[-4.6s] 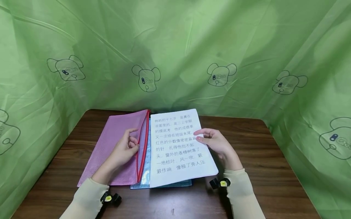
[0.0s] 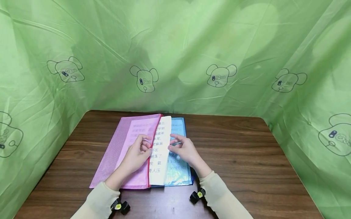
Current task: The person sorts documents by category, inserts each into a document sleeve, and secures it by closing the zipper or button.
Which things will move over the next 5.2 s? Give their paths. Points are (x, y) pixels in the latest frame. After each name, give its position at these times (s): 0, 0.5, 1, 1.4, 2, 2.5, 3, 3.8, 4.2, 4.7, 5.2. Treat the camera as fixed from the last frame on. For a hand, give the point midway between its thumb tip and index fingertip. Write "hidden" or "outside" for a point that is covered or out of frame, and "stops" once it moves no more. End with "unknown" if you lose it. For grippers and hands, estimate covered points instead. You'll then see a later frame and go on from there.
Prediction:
white sheets with Chinese text: (144, 149) (137, 149) (134, 149) (133, 149) (133, 150) (132, 151) (135, 152) stops
left hand: (149, 146) (150, 146) (151, 146) (151, 147) (151, 148) (151, 149) (150, 151) (147, 132) (151, 120) (156, 119) (159, 121)
right hand: (168, 142) (161, 142) (157, 147) (156, 151) (156, 150) (164, 144) (172, 140) (175, 134) (175, 122) (172, 120) (168, 122)

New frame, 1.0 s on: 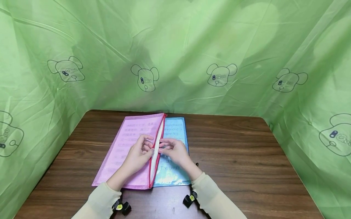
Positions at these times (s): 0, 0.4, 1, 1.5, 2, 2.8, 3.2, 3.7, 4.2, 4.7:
left hand: (151, 146) (152, 146) (151, 148) (151, 149) (151, 150) (147, 132) (151, 120) (156, 119) (159, 121) (160, 120)
right hand: (157, 147) (156, 150) (157, 150) (164, 143) (172, 140) (175, 134) (175, 122) (172, 119) (168, 122) (169, 122)

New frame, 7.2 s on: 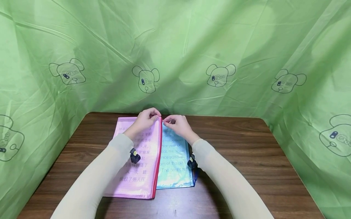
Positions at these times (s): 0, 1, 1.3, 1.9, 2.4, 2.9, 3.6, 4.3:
white sheets with Chinese text: (135, 155) (131, 152) (130, 153) (127, 153) (126, 153) (124, 149) (120, 150) (110, 153)
pink mesh document sleeve with red zipper: (133, 155) (130, 152) (129, 153) (126, 153) (126, 153) (123, 149) (119, 150) (109, 153)
zipper slider with red pull loop: (164, 122) (158, 134) (158, 138) (156, 143) (157, 148) (160, 155) (162, 166) (152, 175)
left hand: (157, 117) (146, 109) (145, 109) (138, 107) (134, 106) (126, 102) (118, 102) (126, 106)
right hand: (162, 123) (156, 136) (156, 138) (153, 145) (154, 150) (156, 157) (160, 169) (185, 160)

